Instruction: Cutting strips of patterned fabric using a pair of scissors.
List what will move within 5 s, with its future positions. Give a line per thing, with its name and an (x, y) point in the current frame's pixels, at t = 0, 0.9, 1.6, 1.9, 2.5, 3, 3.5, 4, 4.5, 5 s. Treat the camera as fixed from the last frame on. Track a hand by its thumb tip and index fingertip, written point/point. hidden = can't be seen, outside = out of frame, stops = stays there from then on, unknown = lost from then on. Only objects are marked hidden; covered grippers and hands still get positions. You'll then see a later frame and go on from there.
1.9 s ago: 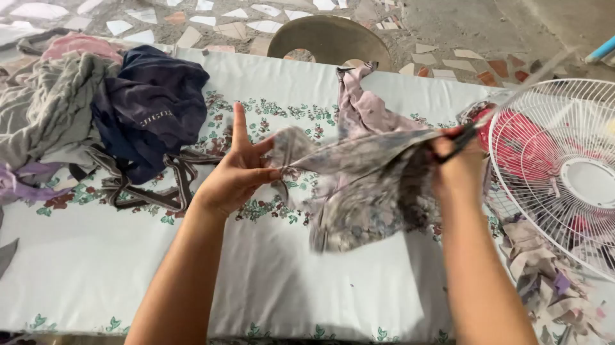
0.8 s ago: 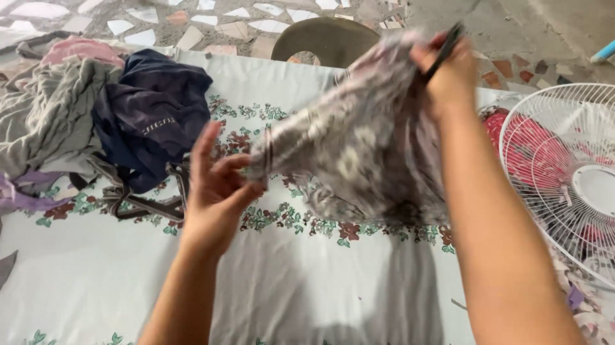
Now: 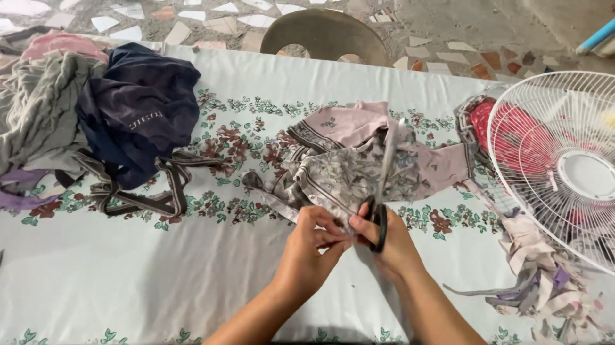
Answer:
black-handled scissors: (381, 189) (410, 198) (418, 202) (415, 201) (410, 205) (365, 230) (387, 148) (506, 61) (368, 193) (361, 240)
pink and grey floral garment: (360, 168) (369, 168) (366, 168) (366, 167) (347, 175) (344, 179) (329, 184) (368, 148) (371, 164) (377, 166)
left hand: (345, 246)/(331, 218) (326, 173)/(320, 161) (340, 193)/(335, 186) (350, 199)/(344, 192) (268, 171)/(254, 165) (309, 181)/(324, 171) (231, 140)/(251, 141) (227, 128)/(287, 120) (300, 154)/(311, 156) (311, 158)/(317, 138)
right hand: (355, 221)/(361, 217) (369, 229)/(380, 219) (373, 232)/(387, 219) (372, 233)/(388, 222) (372, 244)/(378, 226) (341, 283)/(342, 268) (359, 168)/(377, 168) (463, 65)/(482, 71) (356, 220)/(359, 214) (369, 265)/(363, 271)

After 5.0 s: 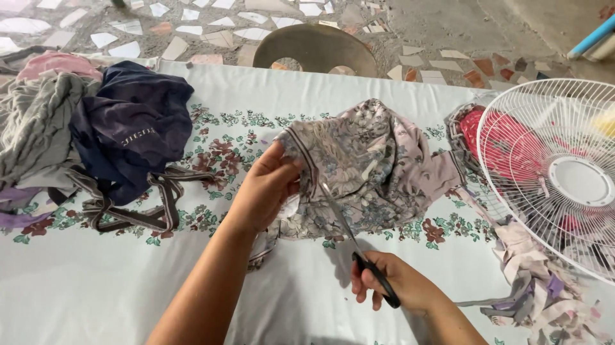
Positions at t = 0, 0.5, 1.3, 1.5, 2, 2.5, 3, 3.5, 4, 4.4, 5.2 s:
black-handled scissors: (353, 245) (349, 238) (333, 233) (335, 235) (343, 242) (348, 245) (351, 246) (352, 247) (350, 259) (349, 256) (355, 253)
left hand: (298, 166)/(304, 144) (307, 191)/(312, 165) (308, 218)/(304, 166) (311, 223)/(307, 165) (318, 233)/(319, 174) (321, 240)/(322, 176) (329, 240)/(327, 193) (308, 183)/(311, 178) (313, 226)/(312, 200) (316, 231)/(314, 202) (329, 244)/(324, 189)
right hand: (362, 272)/(357, 277) (365, 257)/(357, 277) (352, 252)/(340, 272) (354, 255)/(343, 275) (368, 263)/(342, 279) (372, 267)/(353, 285) (367, 275)/(367, 288) (361, 284)/(370, 288) (375, 293)/(365, 300) (377, 285)/(363, 297) (381, 280)/(369, 295)

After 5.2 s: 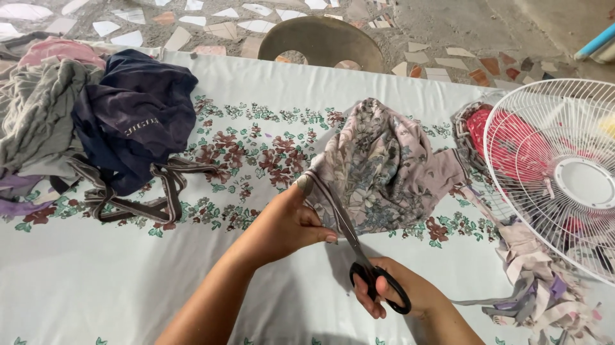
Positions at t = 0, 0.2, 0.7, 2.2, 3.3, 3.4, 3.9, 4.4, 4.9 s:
left hand: (331, 240)/(328, 185) (331, 245)/(333, 195) (295, 178)/(298, 203) (328, 237)/(325, 204) (331, 226)/(329, 200) (330, 228)/(332, 198) (330, 230)/(330, 197) (338, 228)/(338, 194) (337, 232)/(336, 192)
right hand: (382, 277)/(369, 292) (379, 277)/(367, 290) (367, 283)/(368, 294) (376, 278)/(363, 293) (374, 288)/(359, 296) (372, 286)/(358, 294) (367, 286)/(362, 299) (375, 285)/(357, 293) (364, 281)/(357, 291)

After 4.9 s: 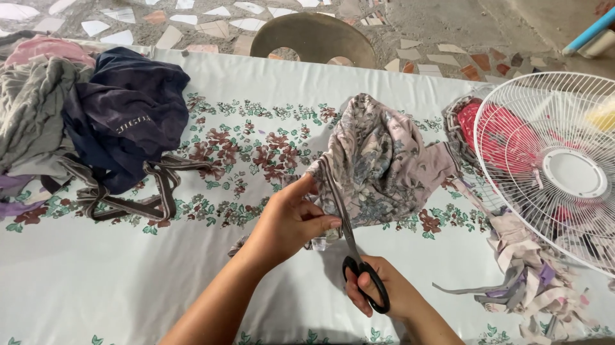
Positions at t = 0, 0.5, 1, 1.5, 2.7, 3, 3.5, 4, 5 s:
black-handled scissors: (352, 246) (358, 254) (357, 260) (356, 263) (357, 265) (356, 258) (354, 257) (360, 260) (364, 264)
pink and grey floral garment: (372, 165) (377, 165) (374, 168) (376, 169) (372, 169) (372, 170) (373, 169) (373, 170) (343, 152)
left hand: (335, 226)/(334, 187) (311, 165)/(325, 160) (335, 204)/(338, 171) (335, 230)/(338, 201) (328, 218)/(327, 201) (331, 226)/(327, 209) (332, 233)/(330, 210) (314, 197)/(307, 170) (311, 167)/(290, 152)
right hand: (362, 275)/(356, 285) (364, 289)/(365, 296) (356, 295)/(362, 300) (374, 292)/(359, 302) (376, 301)/(364, 304) (374, 291)/(364, 300) (371, 288)/(364, 301) (375, 295)/(365, 303) (375, 305)/(364, 306)

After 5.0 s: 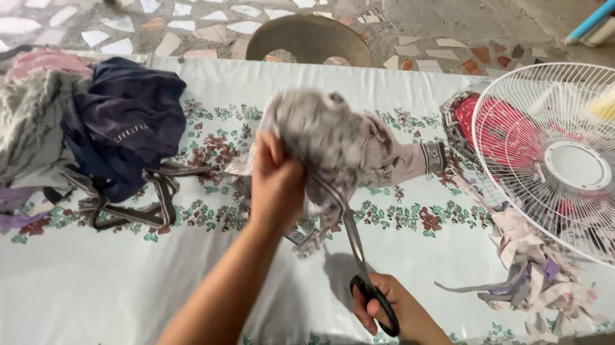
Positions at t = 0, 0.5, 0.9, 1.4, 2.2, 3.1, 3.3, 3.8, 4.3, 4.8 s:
black-handled scissors: (360, 265) (358, 268) (363, 273) (350, 274) (347, 264) (346, 270) (343, 262) (342, 267) (344, 277) (338, 269)
pink and grey floral garment: (332, 153) (327, 165) (328, 167) (329, 167) (324, 170) stops
left hand: (301, 170)/(279, 157) (307, 231)/(314, 228) (306, 213)/(316, 216) (288, 203)/(286, 217) (322, 245)/(302, 244) (318, 249)/(314, 221) (321, 254)/(308, 230) (282, 207)/(289, 222) (304, 235)/(295, 231) (317, 256)/(304, 241)
right hand: (372, 306)/(363, 307) (372, 306)/(368, 312) (377, 311)/(372, 315) (360, 312)/(361, 316) (365, 300)/(354, 302) (364, 305)/(357, 311) (362, 294)/(354, 303) (351, 298)/(361, 308) (367, 304)/(355, 317) (357, 294)/(344, 306)

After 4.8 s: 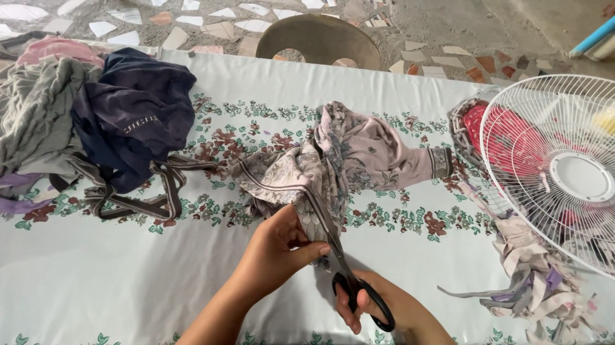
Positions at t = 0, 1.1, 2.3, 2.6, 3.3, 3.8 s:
left hand: (325, 251)/(313, 236) (314, 231)/(300, 223) (307, 225)/(303, 219) (318, 243)/(298, 240) (321, 257)/(297, 238) (324, 250)/(313, 219)
right hand: (364, 291)/(348, 303) (351, 305)/(357, 314) (361, 302)/(357, 317) (369, 289)/(346, 309) (354, 284)/(336, 310) (339, 291)/(345, 308)

